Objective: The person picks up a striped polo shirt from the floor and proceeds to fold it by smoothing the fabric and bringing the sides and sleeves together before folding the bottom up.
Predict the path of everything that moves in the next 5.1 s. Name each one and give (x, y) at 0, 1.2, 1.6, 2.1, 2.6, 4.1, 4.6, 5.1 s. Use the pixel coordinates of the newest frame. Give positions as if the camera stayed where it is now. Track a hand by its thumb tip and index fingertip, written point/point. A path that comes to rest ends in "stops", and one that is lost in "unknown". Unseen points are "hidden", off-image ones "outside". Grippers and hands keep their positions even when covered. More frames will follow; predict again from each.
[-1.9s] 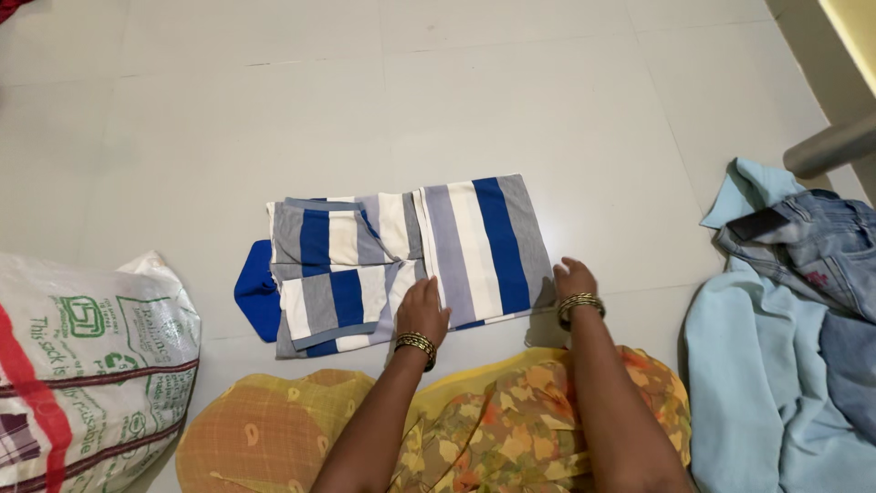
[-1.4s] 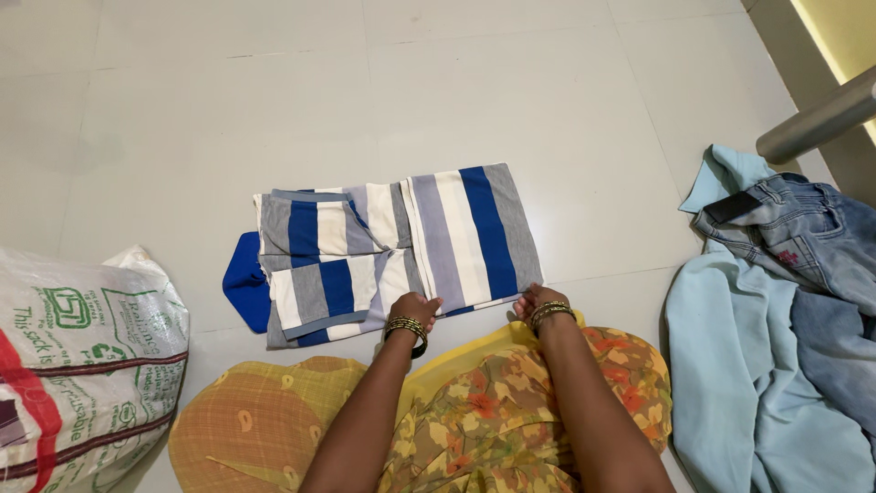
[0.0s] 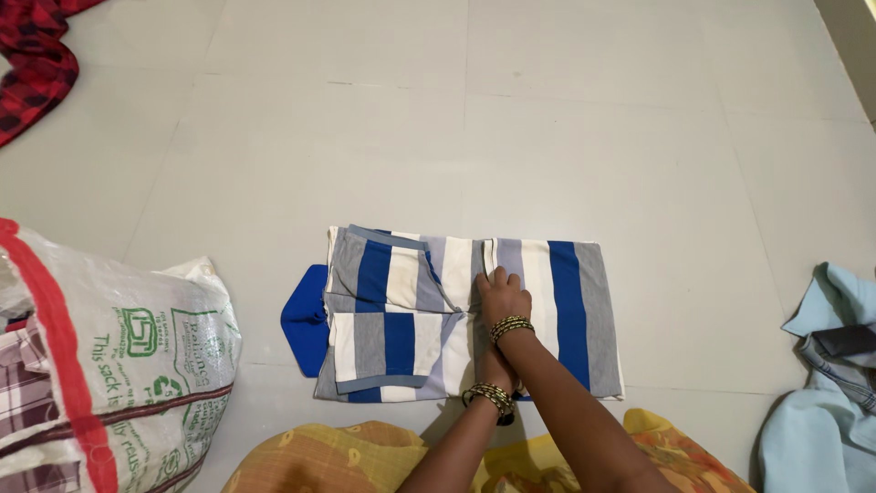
blue, grey and white striped polo shirt: (463, 315) (453, 313) (458, 313) (444, 308) (449, 312) (448, 303) (454, 301) (456, 299)
left hand: (522, 345)/(512, 341) (538, 364)/(528, 356) (486, 369)/(472, 356) (464, 348)/(441, 344) (463, 354)/(444, 342) (547, 240)/(545, 223) (567, 228)/(563, 231) (527, 259)/(519, 227)
right hand: (489, 299)/(482, 278) (534, 276)/(535, 265) (460, 293)/(464, 281) (590, 371)/(603, 347) (590, 367)/(594, 357) (527, 332)/(528, 298) (525, 334)/(527, 292) (530, 330)/(535, 284)

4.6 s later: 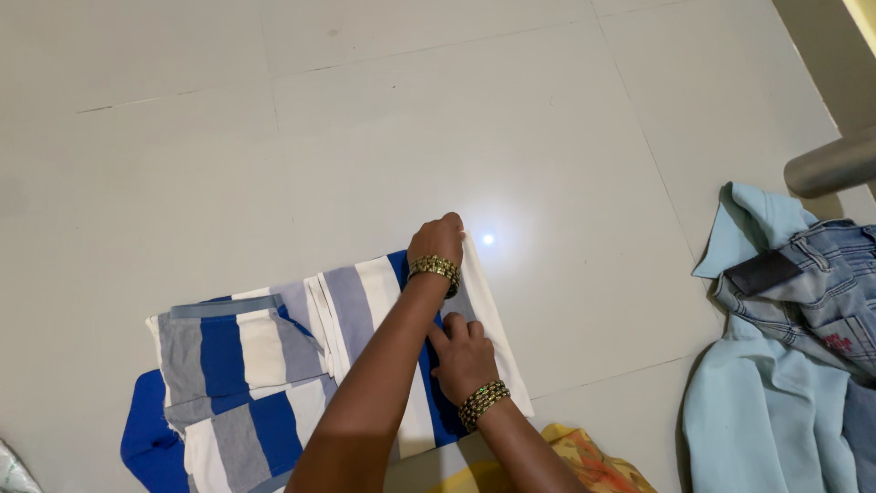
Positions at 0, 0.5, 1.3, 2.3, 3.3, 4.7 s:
blue, grey and white striped polo shirt: (335, 373) (340, 367) (339, 364) (363, 365) (362, 376) (378, 390)
left hand: (459, 231)/(456, 233) (419, 284)/(404, 243) (447, 243)/(438, 232) (397, 352)/(365, 310) (409, 411)/(398, 370) (421, 454)/(386, 369)
right hand: (438, 374)/(429, 324) (443, 367)/(437, 310) (444, 363)/(451, 301) (461, 336)/(484, 295) (442, 373)/(449, 343) (507, 339)/(546, 321)

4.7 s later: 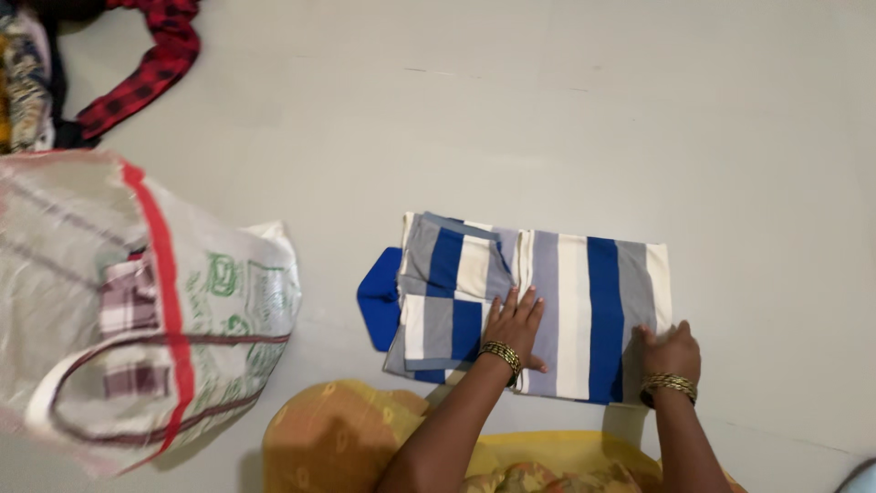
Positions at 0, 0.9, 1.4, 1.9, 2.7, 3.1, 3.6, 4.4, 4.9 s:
blue, grey and white striped polo shirt: (527, 312) (509, 302) (516, 304) (553, 316) (564, 327) (561, 335) (558, 329) (565, 319) (565, 319)
left hand: (544, 374)/(540, 300) (426, 275)/(422, 286) (472, 342)/(461, 320) (467, 303)/(447, 277) (481, 327)/(471, 298) (480, 308)/(461, 301) (504, 262)/(486, 269) (557, 301)/(570, 276) (563, 285)/(562, 253)
right hand: (638, 329)/(678, 331) (460, 314)/(484, 276) (548, 364)/(541, 343) (555, 402)/(588, 375) (581, 391)/(578, 363) (640, 342)/(649, 327) (635, 299)/(637, 304) (568, 305)/(576, 277) (544, 295)/(559, 266)

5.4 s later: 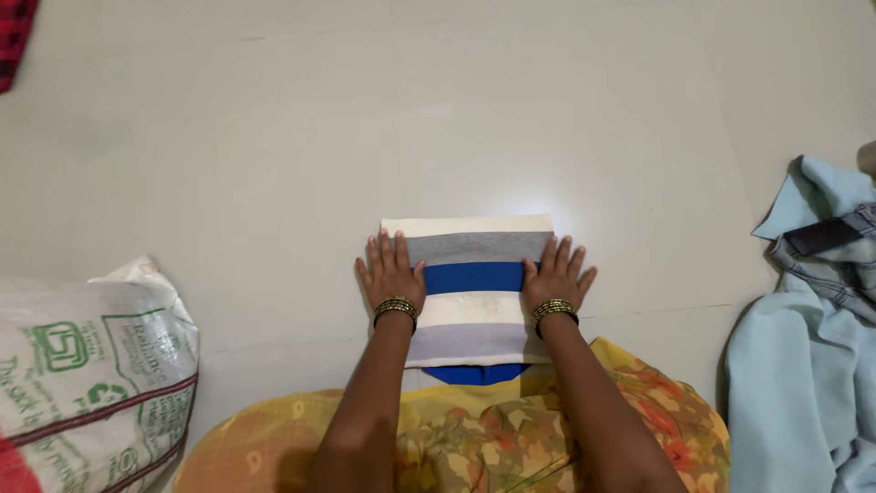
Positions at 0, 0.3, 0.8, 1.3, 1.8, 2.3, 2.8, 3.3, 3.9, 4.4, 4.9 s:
left hand: (422, 260)/(396, 232) (459, 308)/(457, 274) (437, 299)/(416, 268) (464, 326)/(454, 288) (465, 319)/(444, 279) (456, 276)/(436, 242) (425, 271)/(396, 246) (438, 246)/(427, 213) (409, 248)/(381, 223) (403, 270)/(377, 246) (450, 243)/(427, 213)
right hand: (528, 258)/(557, 236) (456, 307)/(459, 274) (527, 293)/(552, 267) (463, 336)/(477, 297) (473, 316)/(497, 278) (468, 269)/(479, 236) (494, 260)/(523, 233) (438, 238)/(445, 212) (515, 237)/(541, 217) (508, 256)/(533, 234) (440, 239)/(455, 204)

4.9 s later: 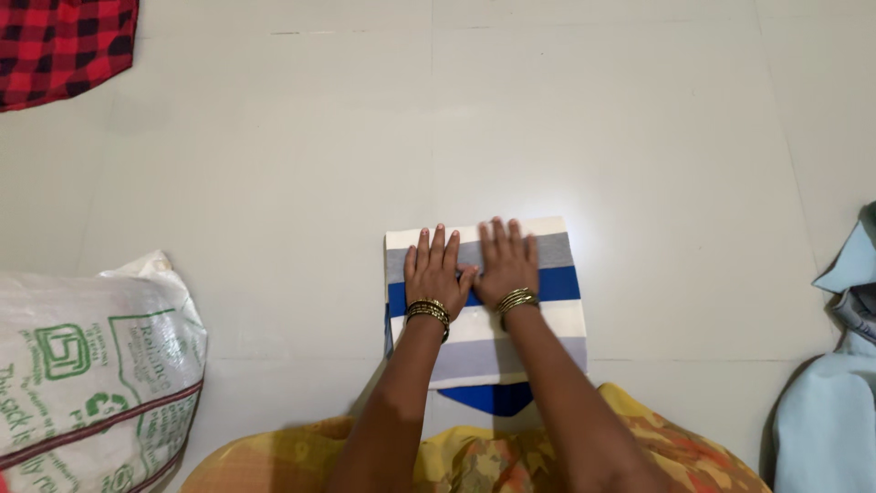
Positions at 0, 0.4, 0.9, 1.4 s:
left hand: (475, 265)/(454, 229) (434, 302)/(416, 264) (477, 368)/(466, 322) (427, 337)/(381, 305)
right hand: (465, 259)/(484, 221) (548, 286)/(578, 263) (475, 365)/(480, 323) (552, 332)/(593, 316)

